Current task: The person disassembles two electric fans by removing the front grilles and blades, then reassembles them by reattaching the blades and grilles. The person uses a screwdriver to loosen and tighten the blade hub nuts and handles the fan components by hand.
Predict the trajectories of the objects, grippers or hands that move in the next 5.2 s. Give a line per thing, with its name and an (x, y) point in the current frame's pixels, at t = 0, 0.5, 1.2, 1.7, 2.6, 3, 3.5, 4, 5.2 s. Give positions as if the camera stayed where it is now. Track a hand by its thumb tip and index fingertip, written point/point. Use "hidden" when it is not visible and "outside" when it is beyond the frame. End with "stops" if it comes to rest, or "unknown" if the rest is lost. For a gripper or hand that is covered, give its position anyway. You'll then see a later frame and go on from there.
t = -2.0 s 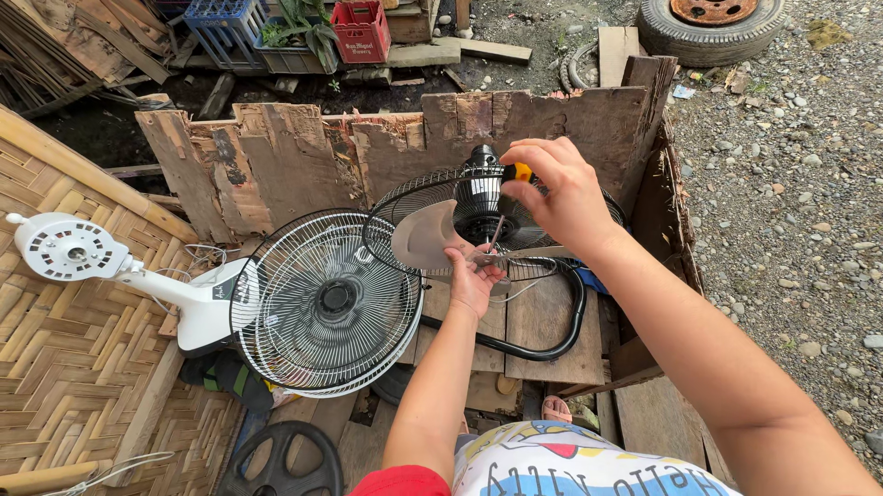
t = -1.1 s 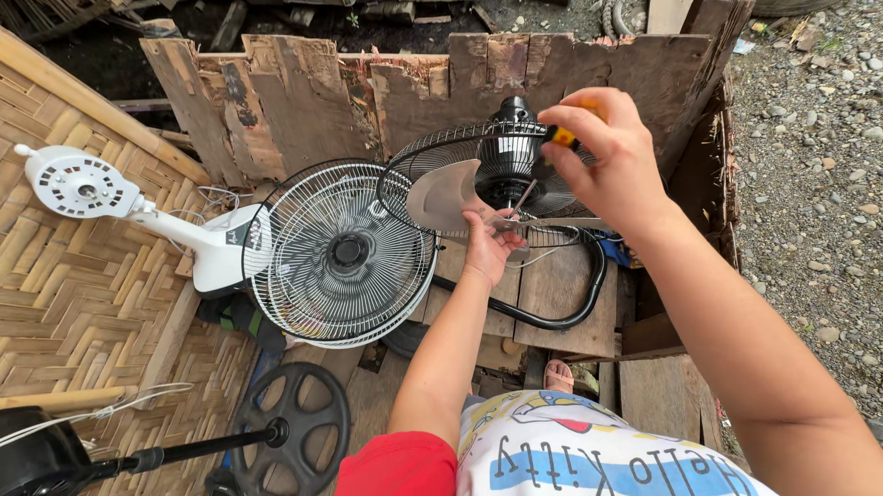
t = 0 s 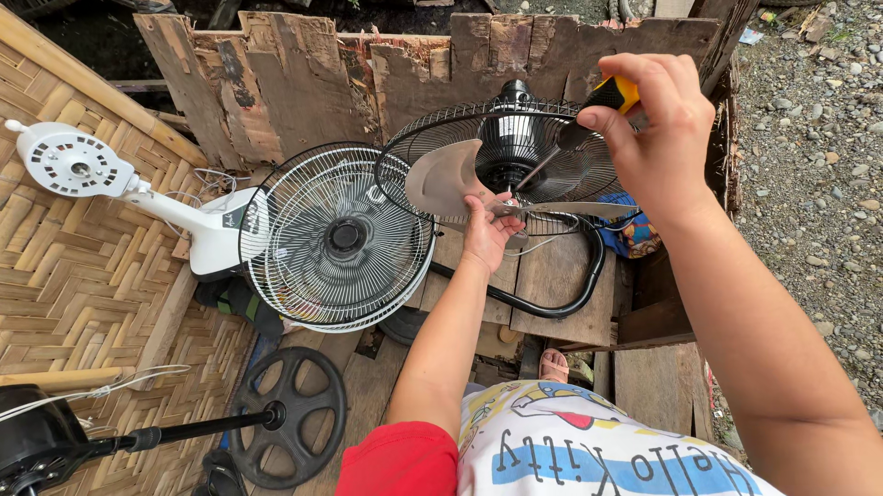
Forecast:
yellow and black screwdriver: (575, 131) (568, 143) (542, 131) (553, 140) (555, 154) (549, 159) (546, 148) (416, 178) (184, 201)
silver three-blade fan propeller: (494, 205) (495, 208) (495, 209) (496, 210) (496, 211) (498, 210) (486, 216) (372, 253) (319, 221)
left hand: (467, 196)/(509, 196) (466, 197)/(512, 198) (467, 199)/(511, 202) (467, 200)/(511, 202) (467, 199)/(512, 201) (469, 199)/(515, 203) (458, 209)/(505, 206) (375, 251)/(411, 244) (321, 216)/(330, 219)
right hand: (583, 113)/(608, 72) (564, 131)/(593, 92) (525, 137)/(546, 88) (552, 124)/(563, 89) (541, 140)/(576, 95) (545, 148)/(568, 105) (572, 111)/(599, 64) (482, 119)/(500, 84) (336, 213)/(346, 195)

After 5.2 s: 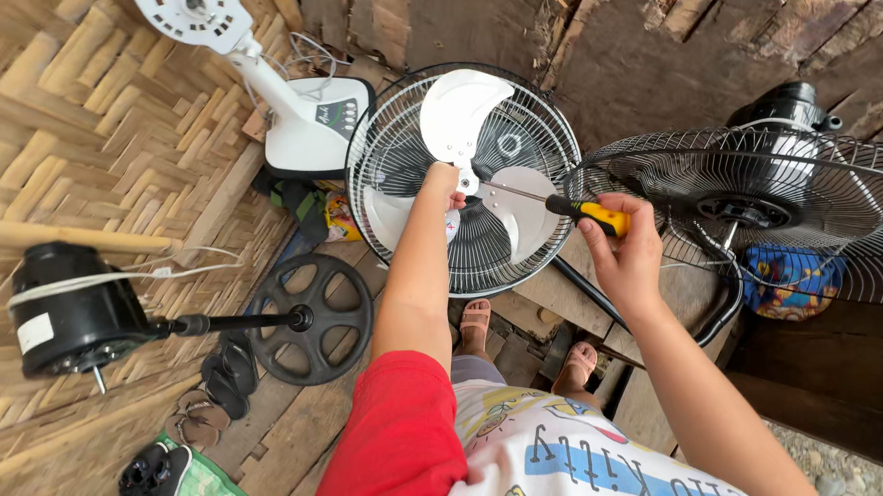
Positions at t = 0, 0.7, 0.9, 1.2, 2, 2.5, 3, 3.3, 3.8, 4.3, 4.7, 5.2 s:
yellow and black screwdriver: (563, 207) (561, 239) (577, 254) (676, 300) (839, 364) (794, 319) (742, 302) (780, 310) stops
silver three-blade fan propeller: (462, 179) (467, 181) (459, 181) (584, 166) stops
black wire rear fan grille: (742, 204) (742, 204) (742, 204) (742, 204) (742, 204) (742, 204) (742, 204) (742, 204) (843, 204) (817, 182) (807, 169) (799, 168)
black fan motor on tubular stand: (770, 154) (770, 154) (770, 154) (770, 154) (770, 154) (770, 154) (770, 154) (770, 154) (770, 154) (768, 142) (787, 143) (811, 148)
left hand: (456, 169)/(462, 175) (456, 179)/(456, 172) (471, 187)/(471, 178) (559, 252)/(567, 249) (668, 305)/(668, 299) (657, 293)/(655, 286) (621, 254)/(620, 250) (616, 226)/(620, 221) (689, 200)/(685, 207) (619, 320)/(618, 300) (611, 321)/(594, 313) (620, 316)/(612, 308)
right hand: (583, 221)/(609, 205) (586, 280)/(597, 269) (601, 287)/(604, 274) (676, 321)/(679, 307) (732, 368)/(743, 354) (679, 336)/(692, 311) (650, 332)/(655, 311) (695, 309)/(701, 291) outside outside outside outside

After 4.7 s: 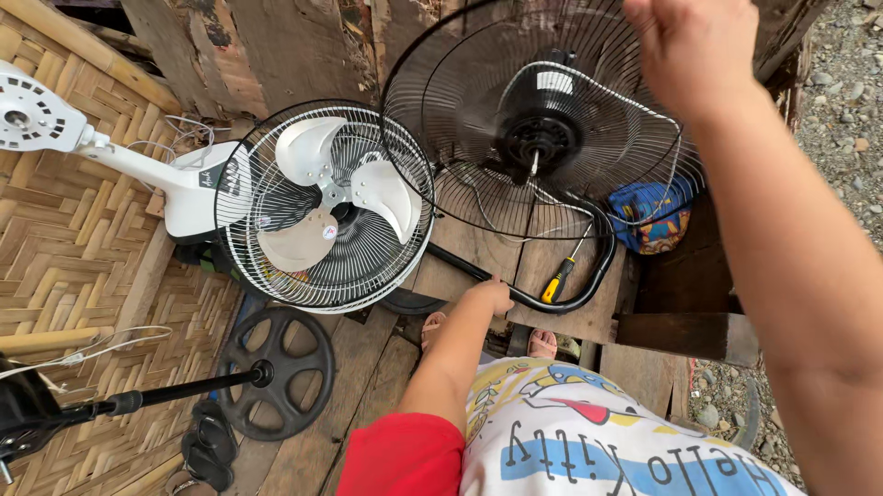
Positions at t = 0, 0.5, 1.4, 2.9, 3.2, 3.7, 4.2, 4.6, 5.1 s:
black wire rear fan grille: (541, 135) (554, 132) (561, 118) (553, 118) (554, 119) (546, 112) (547, 114) (541, 113) (527, 139)
black plastic grille lock nut: (538, 149) (538, 149) (559, 132) (549, 131) (550, 132) (540, 127) (544, 127) (538, 123) (524, 148)
black fan motor on tubular stand: (546, 110) (554, 112) (540, 93) stops
left hand: (511, 304)/(498, 299) (513, 298)/(508, 292) (541, 113)/(543, 152) (524, 119)/(532, 139) (541, 108)/(533, 149) (520, 110)/(527, 141) (542, 118)/(508, 124) (554, 133)/(508, 127) (513, 50)/(521, 16)
right hand: (638, 15)/(655, 23) (666, 1)/(677, 13) outside outside outside outside outside outside (545, 123)/(553, 142)

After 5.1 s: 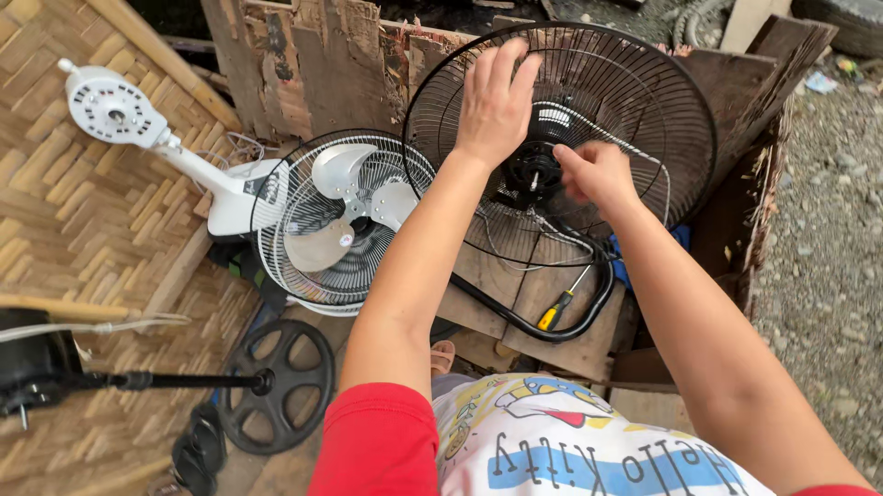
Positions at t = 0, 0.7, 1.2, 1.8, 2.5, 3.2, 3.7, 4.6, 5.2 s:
black wire rear fan grille: (541, 165) (508, 153) (520, 145) (527, 148) (532, 153) (528, 156) (525, 164) (532, 156) (531, 157)
left hand: (527, 86)/(534, 57) (537, 43)/(517, 41) (536, 35)/(534, 27) (535, 32)/(541, 23) (478, 62)/(505, 37) (472, 66)/(495, 52) (468, 70)/(494, 49) (477, 60)/(503, 41) (478, 62)/(505, 45)
right hand: (557, 150)/(565, 169) (510, 164)/(521, 198) (518, 162)/(541, 186) (526, 174)/(553, 171) (528, 152)/(533, 184) (518, 164)/(531, 192) (515, 174)/(537, 194) (551, 156)/(539, 186) (549, 158)/(543, 177)

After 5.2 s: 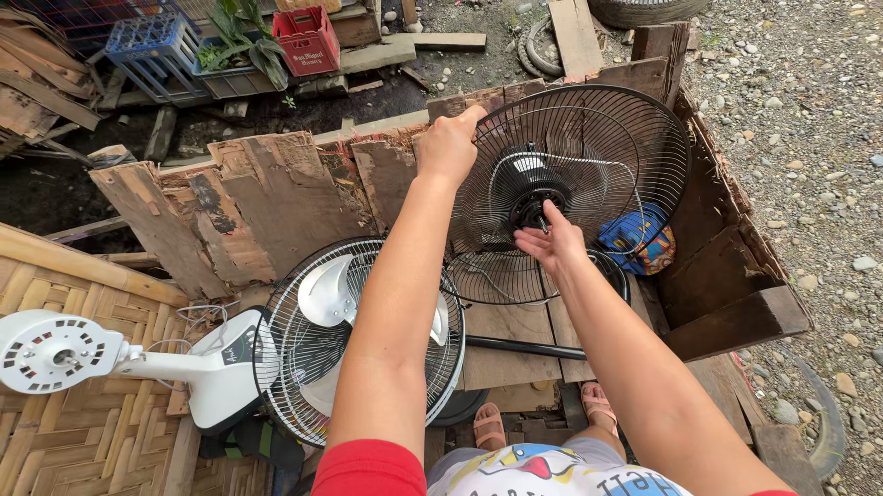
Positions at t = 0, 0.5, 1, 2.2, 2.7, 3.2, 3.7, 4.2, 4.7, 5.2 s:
right hand: (549, 201)/(546, 220) (553, 202)/(549, 226) (529, 211)/(564, 198) (528, 214)/(559, 190) (537, 201)/(550, 211) (558, 199)/(542, 214) (542, 200)/(570, 201) (536, 201)/(557, 193) (538, 200)/(549, 208) (554, 191)/(546, 214)

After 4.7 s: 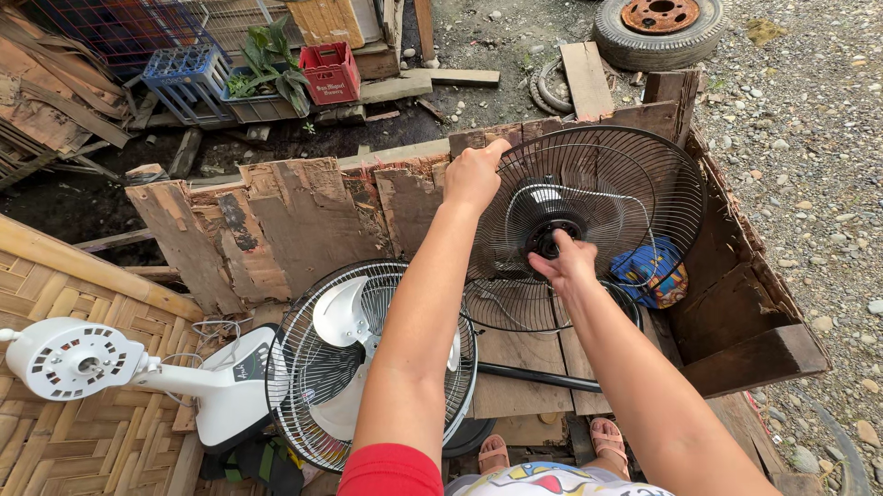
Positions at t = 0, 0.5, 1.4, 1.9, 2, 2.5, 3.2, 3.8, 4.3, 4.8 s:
black wire rear fan grille: (557, 234) (557, 233) (559, 236) (557, 242) (558, 243) (558, 237) (557, 240) (556, 242) (562, 250) (532, 274)
black plastic grille lock nut: (552, 244) (554, 242) (558, 243) (554, 247) (554, 251) (557, 243) (558, 247) (556, 255) (589, 268) (570, 273)
left hand: (486, 169)/(506, 148) (485, 167)/(506, 144) (488, 170)/(508, 147) (482, 173)/(500, 151) (480, 175)/(500, 153) (479, 173)/(499, 150) (480, 175)/(499, 153) (481, 176)/(499, 154) (482, 173)/(493, 160) (406, 252)/(413, 236)
right hand: (557, 232)/(567, 241) (572, 224)/(564, 246) (536, 241)/(575, 224) (534, 242)/(581, 226) (554, 232)/(583, 242) (550, 234)/(585, 238) (550, 239)/(575, 240) (560, 265)/(555, 251) (591, 251)/(586, 250) (573, 267)/(567, 258)

